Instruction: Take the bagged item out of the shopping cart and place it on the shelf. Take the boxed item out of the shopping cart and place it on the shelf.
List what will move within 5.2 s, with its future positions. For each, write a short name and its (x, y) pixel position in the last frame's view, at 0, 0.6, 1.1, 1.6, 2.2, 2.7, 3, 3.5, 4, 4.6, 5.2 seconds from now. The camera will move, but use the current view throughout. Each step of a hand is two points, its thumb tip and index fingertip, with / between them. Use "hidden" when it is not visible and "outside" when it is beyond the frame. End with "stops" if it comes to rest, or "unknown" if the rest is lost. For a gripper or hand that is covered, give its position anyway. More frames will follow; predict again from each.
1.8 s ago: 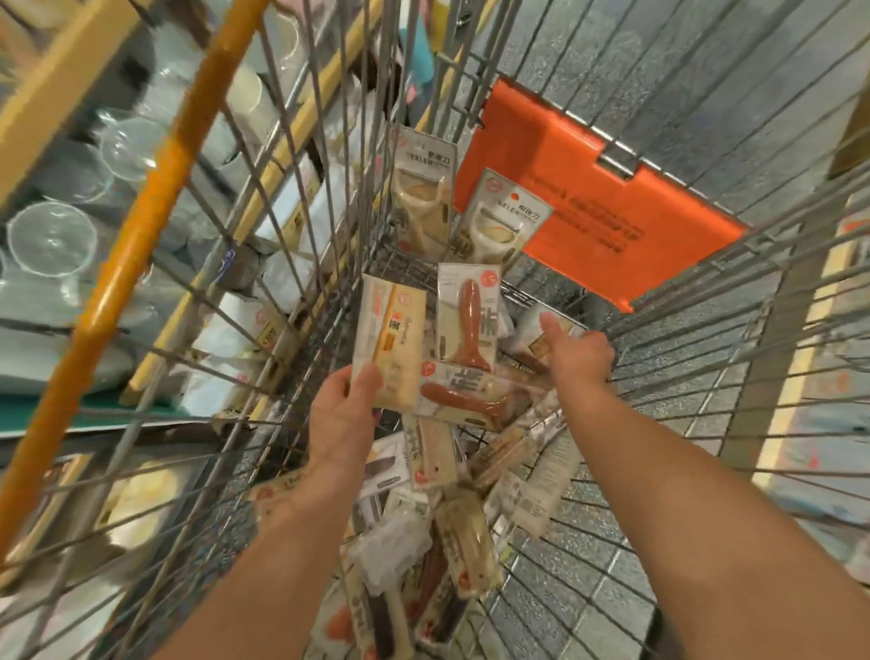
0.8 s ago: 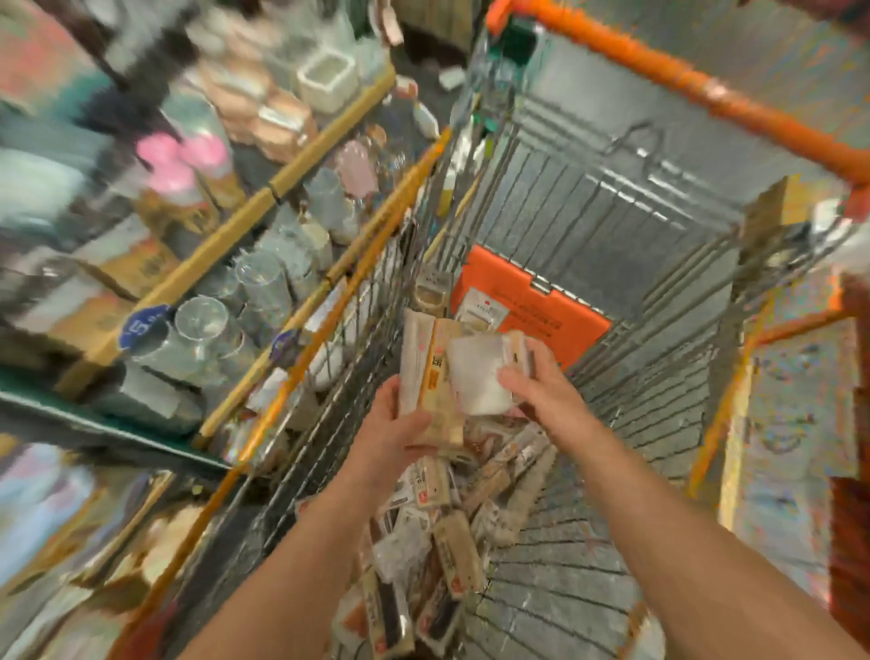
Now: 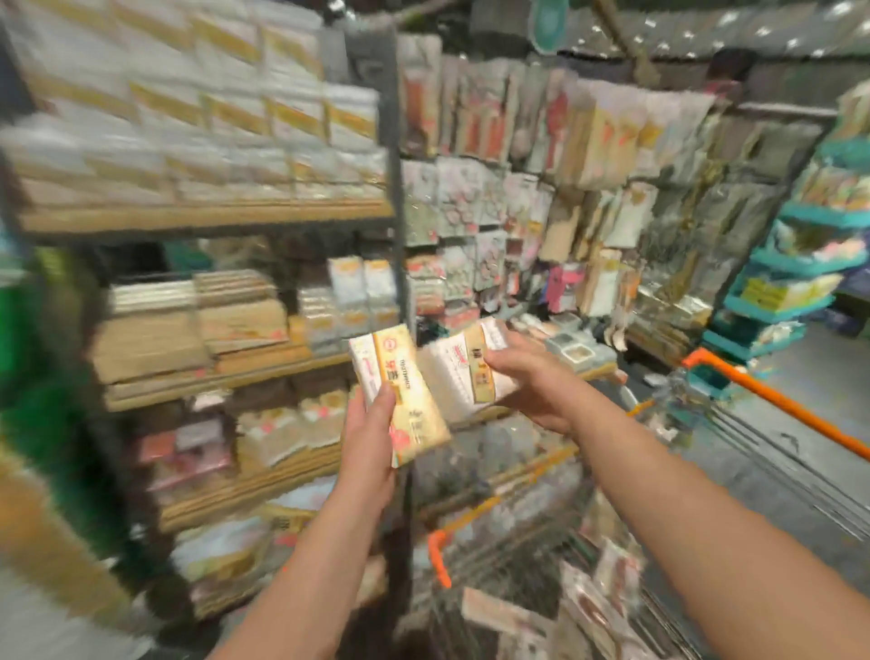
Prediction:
yellow toothpick pack: (398, 393) (131, 260) (195, 159) (275, 134) (296, 130) (295, 150) (294, 174) (265, 300) (253, 339) (244, 325) hidden
clear cotton swab box with yellow label: (470, 369) (230, 242) (326, 121) (371, 54) (358, 54) (355, 60) (356, 60) (356, 60) (356, 60) hidden hidden
left hand: (391, 393)/(395, 382) (125, 250)/(127, 237) (175, 145)/(188, 147) (268, 127)/(268, 126) (286, 122)/(286, 121) (283, 143)/(287, 139) (278, 167)/(284, 164) (223, 298)/(243, 297) (220, 344)/(241, 349) (356, 364)/(353, 374) (597, 549)/(599, 557)
right hand: (481, 367)/(466, 341) (232, 226)/(232, 224) (323, 102)/(330, 92) (367, 50)/(362, 13) (357, 44)/(349, 11) (353, 41)/(352, 2) (340, 108)/(333, 97) (273, 300)/(276, 291) (250, 336)/(247, 321) (333, 320)/(334, 310) (660, 590)/(665, 593)

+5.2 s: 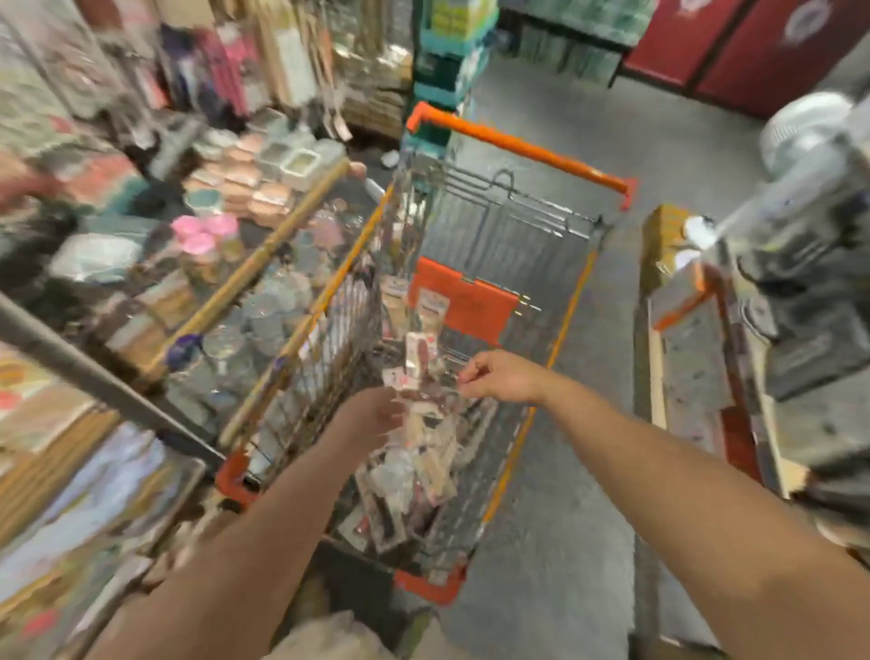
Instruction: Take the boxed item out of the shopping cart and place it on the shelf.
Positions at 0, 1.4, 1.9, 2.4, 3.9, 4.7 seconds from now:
clear cotton swab box with yellow label: hidden (426, 368) (423, 372) (398, 382) (375, 415) (341, 354)
yellow toothpick pack: hidden hidden hidden (440, 392) (447, 403) (423, 338)
brown peeler on white card: (420, 354) (385, 343) (392, 320) (392, 320) (392, 320) hidden
left hand: (396, 392)/(401, 401) (373, 375)/(372, 382) (403, 360)/(395, 364) (396, 377)/(395, 384) (369, 415)/(372, 417) (342, 361)/(338, 356)
right hand: (458, 394)/(463, 392) (433, 348)/(437, 372) (422, 365)/(429, 373) (438, 374)/(443, 382) (449, 399)/(453, 397) (418, 320)/(438, 332)

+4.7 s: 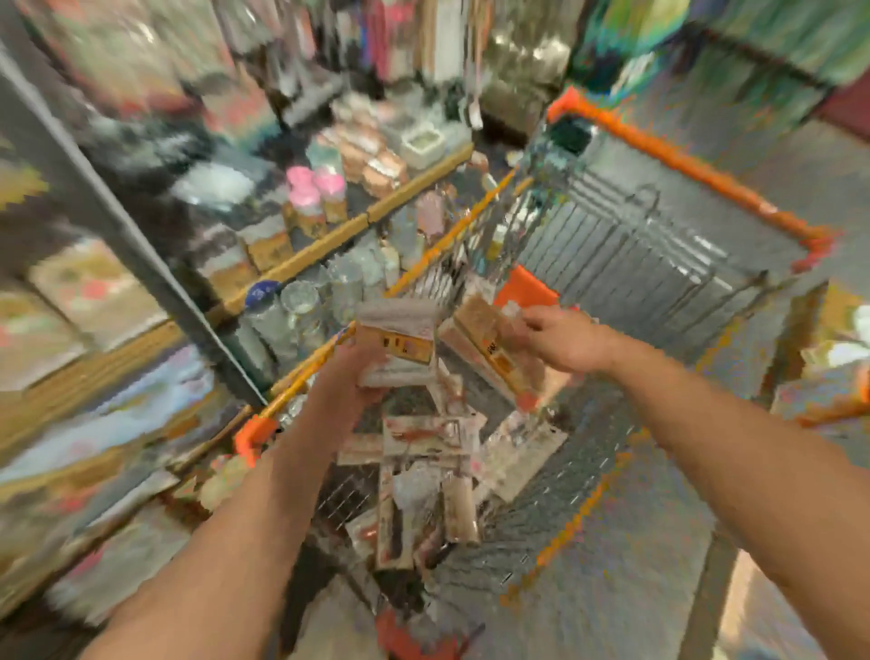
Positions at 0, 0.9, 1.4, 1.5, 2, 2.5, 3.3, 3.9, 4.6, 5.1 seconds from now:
clear cotton swab box with yellow label: (397, 343) outside outside outside outside hidden hidden hidden hidden hidden
yellow toothpick pack: (495, 354) outside outside outside outside outside hidden hidden hidden hidden
left hand: (394, 350)/(393, 344) outside outside outside outside unknown
right hand: (495, 331)/(514, 352) outside outside outside outside unknown

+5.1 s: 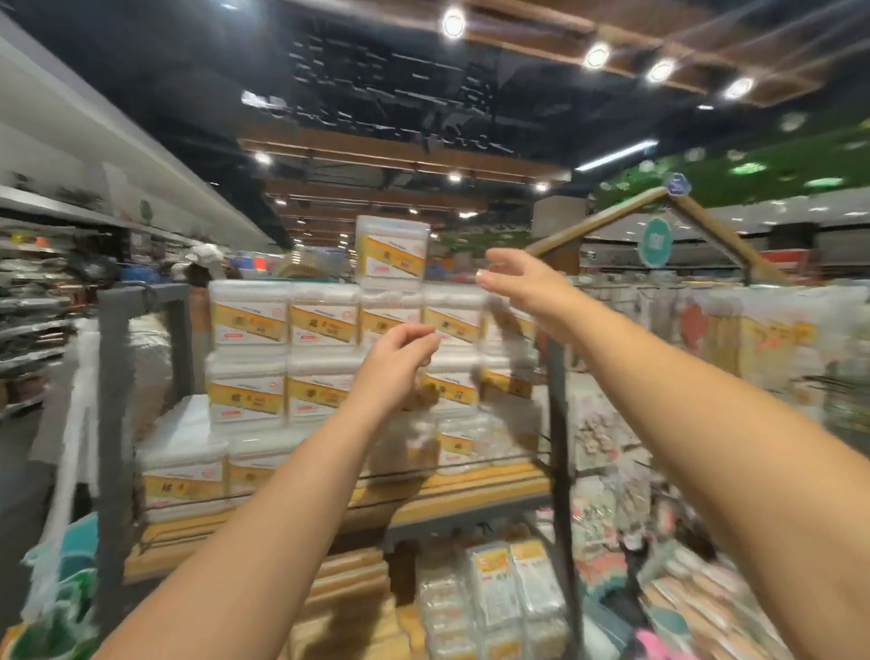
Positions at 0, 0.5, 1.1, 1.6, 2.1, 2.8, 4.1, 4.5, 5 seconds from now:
small clear floss pick box: hidden hidden outside outside outside outside (430, 588) (437, 581) (432, 581)
left hand: (435, 338)/(438, 331) outside outside outside outside outside (422, 568)/(408, 568) (428, 567)/(417, 566) (424, 572)/(418, 563)
right hand: (468, 279)/(480, 255) outside unknown

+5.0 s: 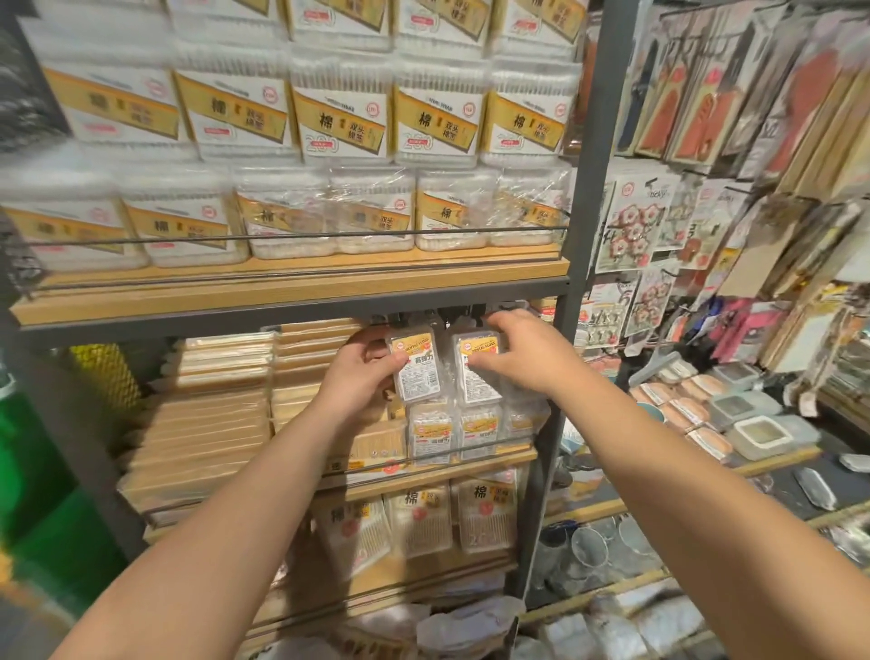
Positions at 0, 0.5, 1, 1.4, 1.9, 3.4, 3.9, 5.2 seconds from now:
small clear floss pick box: (416, 363) (381, 373) (376, 383) (372, 368) (375, 370) hidden hidden hidden
small clear floss pick box: (478, 366) (473, 368) (437, 416) (430, 418) (428, 425) (437, 478) (422, 475) (380, 485)
left hand: (406, 354)/(402, 346) (365, 368)/(355, 363) (361, 374)/(361, 366) (358, 362)/(359, 359) (361, 365)/(359, 360) (439, 316)/(433, 328) (431, 301)/(423, 317) (443, 370)/(443, 343)
right hand: (466, 355)/(484, 311) (461, 372)/(469, 341) (425, 409)/(431, 374) (421, 419)/(428, 378) (419, 438)/(424, 384) (434, 467)/(452, 457) (416, 469)/(437, 451) (377, 477)/(398, 462)

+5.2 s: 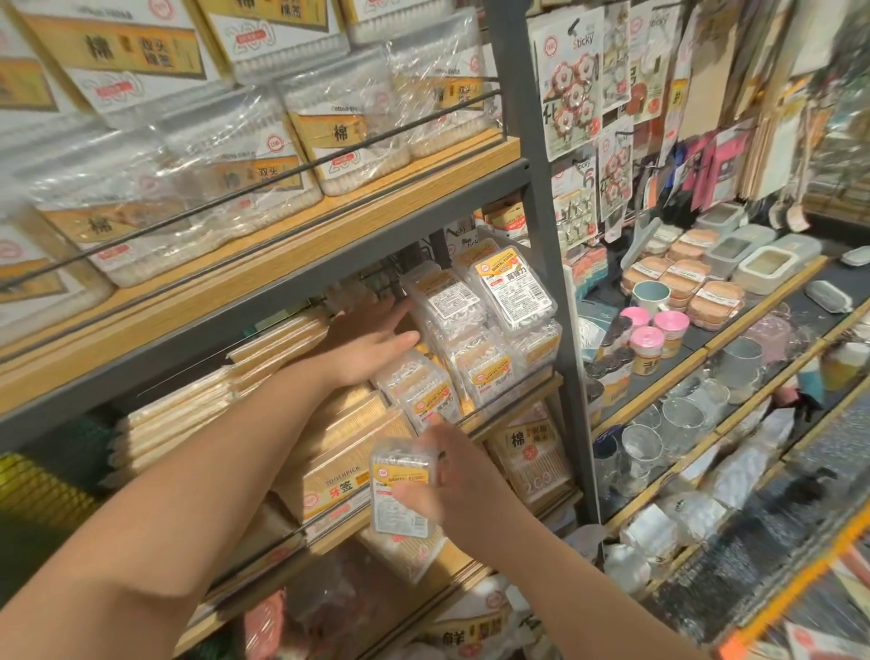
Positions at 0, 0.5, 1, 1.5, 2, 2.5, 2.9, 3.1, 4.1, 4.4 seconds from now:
small clear floss pick box: (402, 489) (477, 441) (486, 428) stops
small clear floss pick box: (447, 302) (451, 304) (442, 297) (401, 290) (425, 274) (415, 274) hidden hidden hidden hidden
left hand: (424, 331)/(414, 302) (452, 282)/(430, 261) (448, 297)/(417, 255) (400, 265)/(390, 273) (440, 273)/(425, 258) (453, 292)/(449, 294) (445, 253)/(427, 287) (432, 251)/(415, 289) (433, 244)/(406, 270) (425, 242)/(411, 269)
right hand: (395, 483)/(412, 455) (467, 436)/(489, 392) (477, 420)/(499, 388) (479, 423)/(496, 392) (473, 427)/(494, 399) (469, 422)/(494, 405) (480, 428)/(495, 409) (481, 433)/(496, 408) (482, 428)/(507, 375) (479, 429)/(509, 371)

